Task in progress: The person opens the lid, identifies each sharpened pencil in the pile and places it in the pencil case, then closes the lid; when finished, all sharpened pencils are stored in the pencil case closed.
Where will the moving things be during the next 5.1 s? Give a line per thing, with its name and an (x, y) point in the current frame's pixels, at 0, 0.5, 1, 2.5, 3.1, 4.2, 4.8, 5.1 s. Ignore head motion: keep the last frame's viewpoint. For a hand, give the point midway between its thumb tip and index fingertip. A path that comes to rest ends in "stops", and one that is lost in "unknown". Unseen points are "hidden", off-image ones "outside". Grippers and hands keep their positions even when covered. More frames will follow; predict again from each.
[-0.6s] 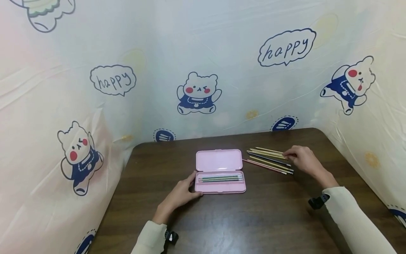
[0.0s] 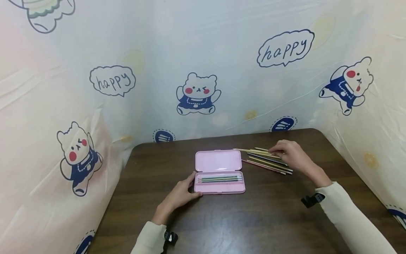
sharpened wooden pencil: (253, 151) (236, 154) (222, 164) (219, 177) stops
right hand: (267, 153) (248, 154) (235, 163) (227, 175) (255, 154) (278, 157) stops

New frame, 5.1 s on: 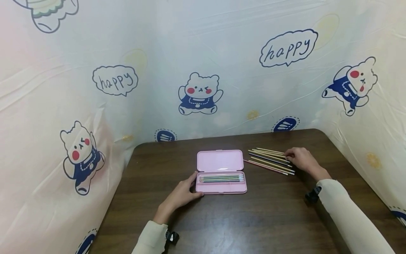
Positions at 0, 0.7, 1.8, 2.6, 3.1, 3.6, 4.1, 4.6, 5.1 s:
sharpened wooden pencil: (271, 152) (270, 150) (236, 149) (223, 163) (221, 173) stops
right hand: (280, 157) (280, 153) (249, 149) (231, 161) (228, 171) (228, 175) (227, 174) (236, 163) (262, 147)

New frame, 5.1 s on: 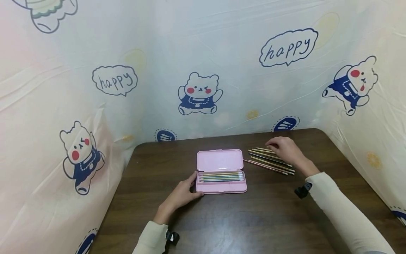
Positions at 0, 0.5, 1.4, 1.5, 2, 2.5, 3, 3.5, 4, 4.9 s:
sharpened wooden pencil: (272, 151) (272, 151) (274, 151) (274, 151) (274, 150) (273, 149) (265, 147) (250, 148) (235, 155) (219, 174)
right hand: (262, 147) (279, 147) (279, 154) (279, 154) (278, 153) (278, 151) (274, 149) (260, 150) (243, 156) (224, 175)

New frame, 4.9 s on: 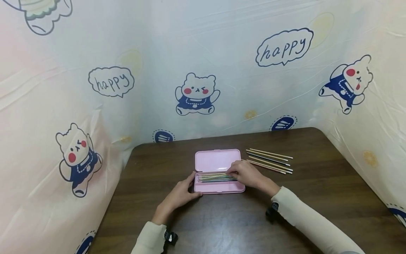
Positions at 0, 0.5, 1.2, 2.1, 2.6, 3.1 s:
pink pencil case: (219, 171) (219, 171) (219, 171) (218, 172) (218, 181) (219, 182)
right hand: (222, 175) (222, 178) (220, 154) (216, 153) (210, 175) (208, 188)

